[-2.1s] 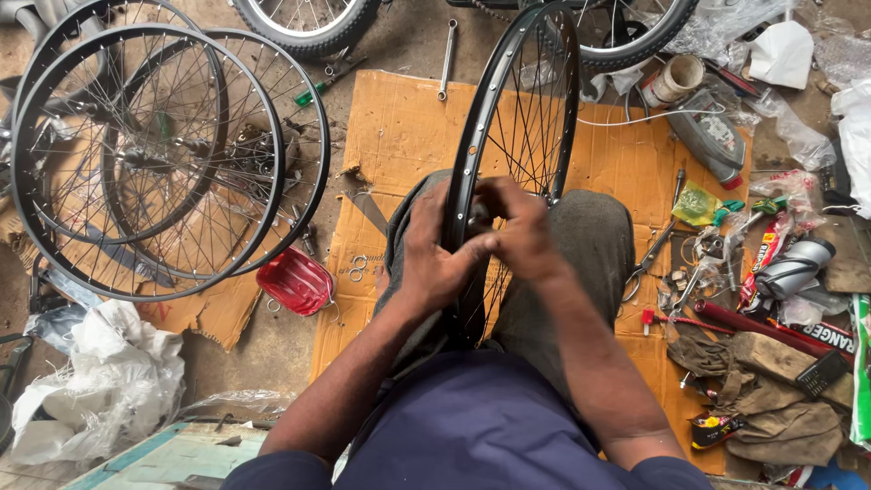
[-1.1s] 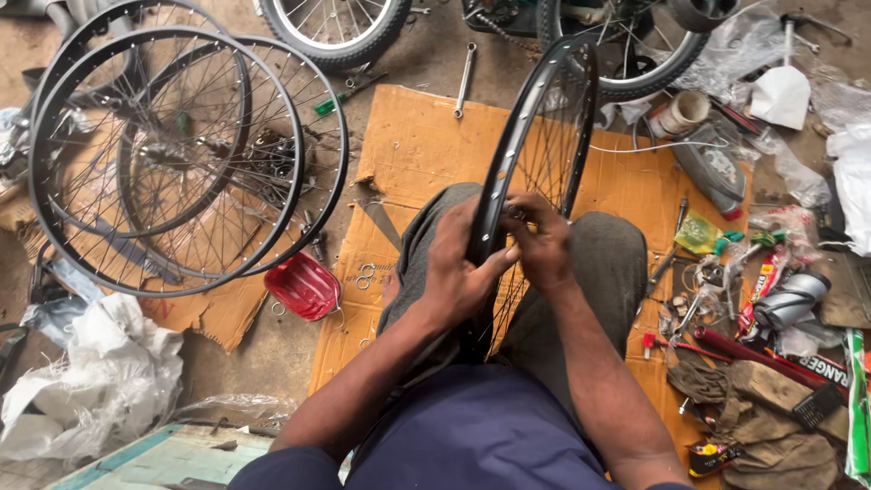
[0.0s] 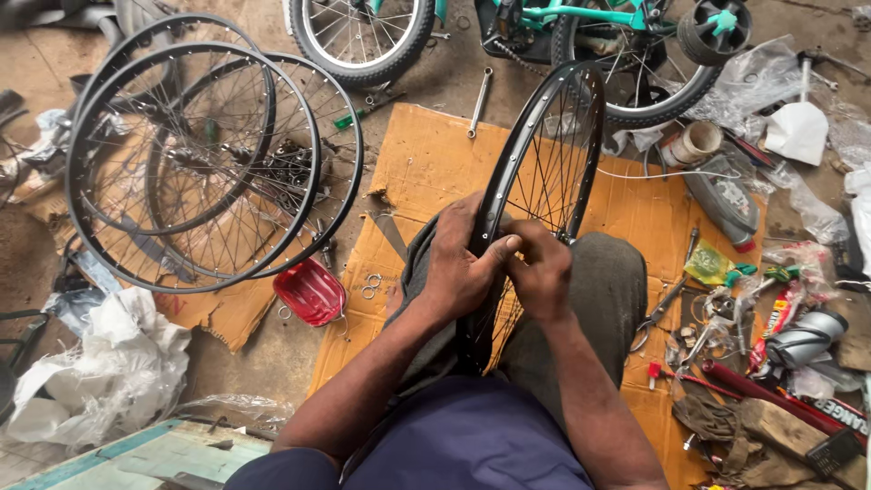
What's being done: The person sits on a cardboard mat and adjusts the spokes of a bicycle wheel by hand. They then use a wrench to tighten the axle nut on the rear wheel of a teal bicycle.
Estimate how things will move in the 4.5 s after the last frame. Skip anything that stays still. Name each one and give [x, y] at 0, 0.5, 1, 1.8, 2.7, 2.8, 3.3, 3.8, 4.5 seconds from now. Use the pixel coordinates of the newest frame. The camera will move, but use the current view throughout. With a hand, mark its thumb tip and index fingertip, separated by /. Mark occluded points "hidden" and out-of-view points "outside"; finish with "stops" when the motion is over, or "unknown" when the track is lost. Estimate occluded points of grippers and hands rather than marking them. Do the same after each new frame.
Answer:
black spoked bicycle wheel without tire: [532, 215] [534, 212] [537, 215] [519, 201] [534, 219] stops
small silver spoke key: hidden [508, 248] [500, 238] [452, 261] [503, 231] [505, 230] hidden hidden hidden
left hand: [512, 244]/[488, 193] [513, 244]/[489, 195] [515, 255]/[492, 201] [516, 265]/[485, 202] [505, 276]/[486, 219] [504, 276]/[486, 216] [504, 272]/[478, 209] [506, 248]/[482, 204] [499, 248]/[479, 203]
right hand: [498, 247]/[507, 229] [497, 255]/[495, 246] [496, 242]/[491, 227] [503, 254]/[489, 233] [508, 242]/[512, 230] [505, 238]/[510, 225] [495, 221]/[481, 215] [482, 241]/[491, 221] [474, 238]/[473, 223]

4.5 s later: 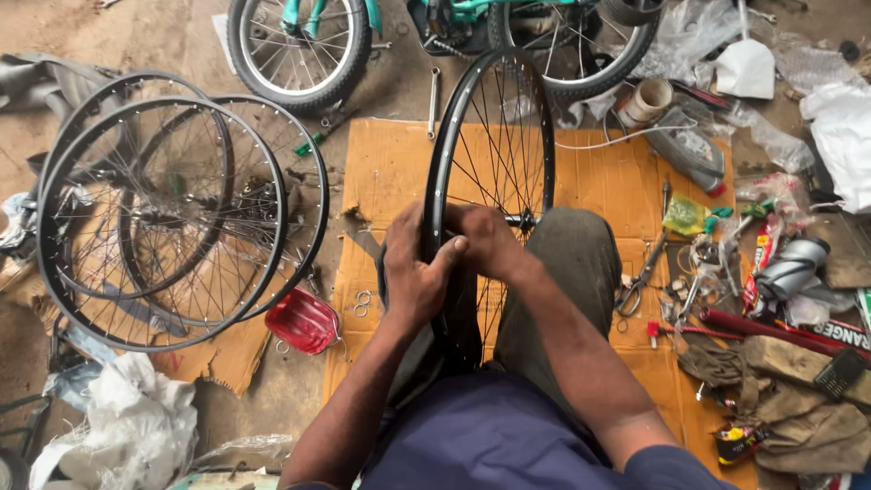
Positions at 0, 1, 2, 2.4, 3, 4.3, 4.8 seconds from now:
black spoked bicycle wheel without tire: [489, 207] [490, 207] [473, 190] [480, 197] [491, 201] stops
small silver spoke key: hidden hidden hidden hidden [484, 208] hidden [469, 243]
left hand: [461, 243]/[433, 204] [472, 257]/[446, 219] [473, 249]/[432, 192] [471, 252]/[432, 198] [474, 243]/[449, 207] [469, 248]/[443, 211] [473, 269]/[443, 227]
right hand: [442, 237]/[439, 223] [468, 232]/[468, 213] [457, 244]/[453, 209] [443, 233]/[446, 222] [484, 219]/[493, 210] [457, 253]/[460, 237] [472, 256]/[473, 244]

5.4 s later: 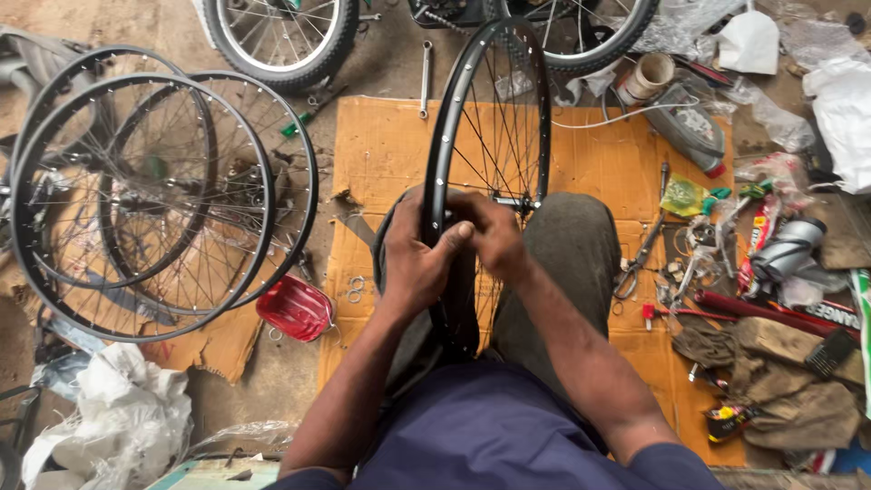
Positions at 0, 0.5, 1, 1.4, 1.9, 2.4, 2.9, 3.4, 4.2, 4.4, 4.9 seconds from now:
left hand: [469, 227]/[444, 193] [467, 226]/[444, 196] [467, 213]/[439, 187] [464, 255]/[439, 215] [467, 232]/[432, 193] [464, 226]/[439, 193] [463, 228]/[435, 191] [461, 229]/[434, 192] [465, 225]/[430, 182] [462, 226]/[433, 183] [464, 230]/[433, 192]
right hand: [453, 226]/[444, 202] [443, 223]/[450, 209] [451, 222]/[452, 217] [466, 227]/[469, 214] [458, 235]/[451, 218] [453, 243]/[449, 229] [447, 248]/[435, 220] [435, 224]/[435, 206] [453, 218]/[435, 198] [454, 236]/[450, 207] [436, 226]/[440, 211]

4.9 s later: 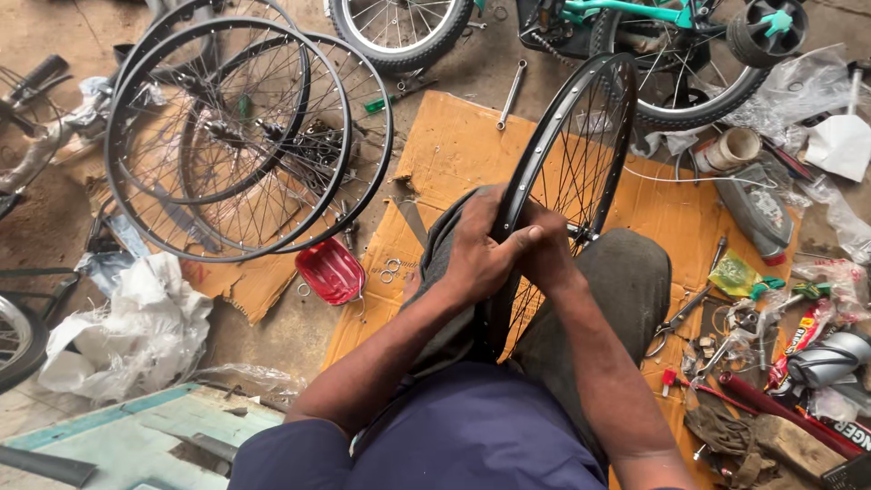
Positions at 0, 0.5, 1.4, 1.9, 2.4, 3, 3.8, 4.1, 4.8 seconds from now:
right hand: [500, 226]/[507, 213] [509, 217]/[529, 211] [521, 239]/[518, 239] [510, 252]/[523, 235] [507, 258]/[522, 245] [510, 250]/[506, 212] [517, 238]/[514, 221] [514, 248]/[510, 215] [491, 238]/[495, 224]

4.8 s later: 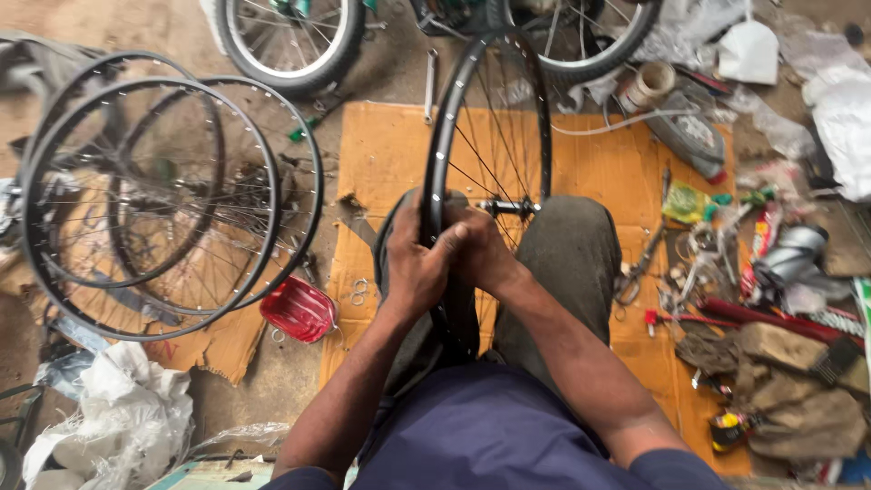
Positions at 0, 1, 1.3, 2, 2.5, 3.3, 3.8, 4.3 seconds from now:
left hand: [465, 227]/[444, 193] [464, 236]/[442, 208] [469, 228]/[444, 195] [465, 226]/[443, 192] [462, 227]/[439, 188] [468, 227]/[442, 198] [468, 230]/[441, 190] [474, 199]/[452, 195]
right hand: [432, 239]/[433, 224] [468, 229]/[465, 215] [455, 226]/[438, 207] [446, 247]/[433, 222] [457, 236]/[459, 208] [450, 245]/[446, 215] [446, 239]/[443, 215] [459, 236]/[466, 217]

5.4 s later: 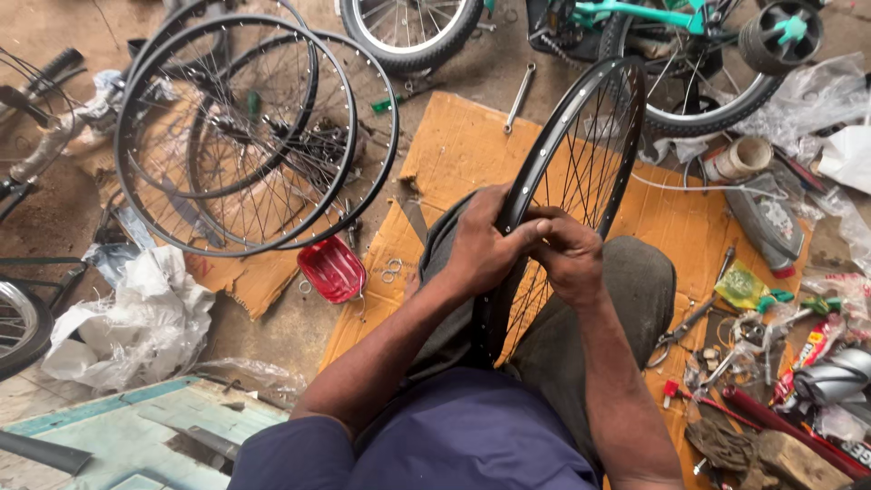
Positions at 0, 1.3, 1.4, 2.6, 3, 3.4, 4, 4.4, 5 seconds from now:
left hand: [542, 228]/[523, 190] [536, 234]/[518, 189] [533, 232]/[516, 190] [540, 234]/[520, 204] [543, 238]/[528, 219] [536, 253]/[521, 212] [538, 225]/[521, 186] [535, 247]/[514, 198] [538, 238]/[520, 194]
right hand: [527, 239]/[523, 223] [514, 237]/[520, 213] [516, 229]/[529, 217] [529, 240]/[516, 221] [515, 249]/[531, 235] [529, 257]/[525, 244] [513, 270]/[515, 245] [528, 244]/[520, 228] [505, 263]/[511, 236]

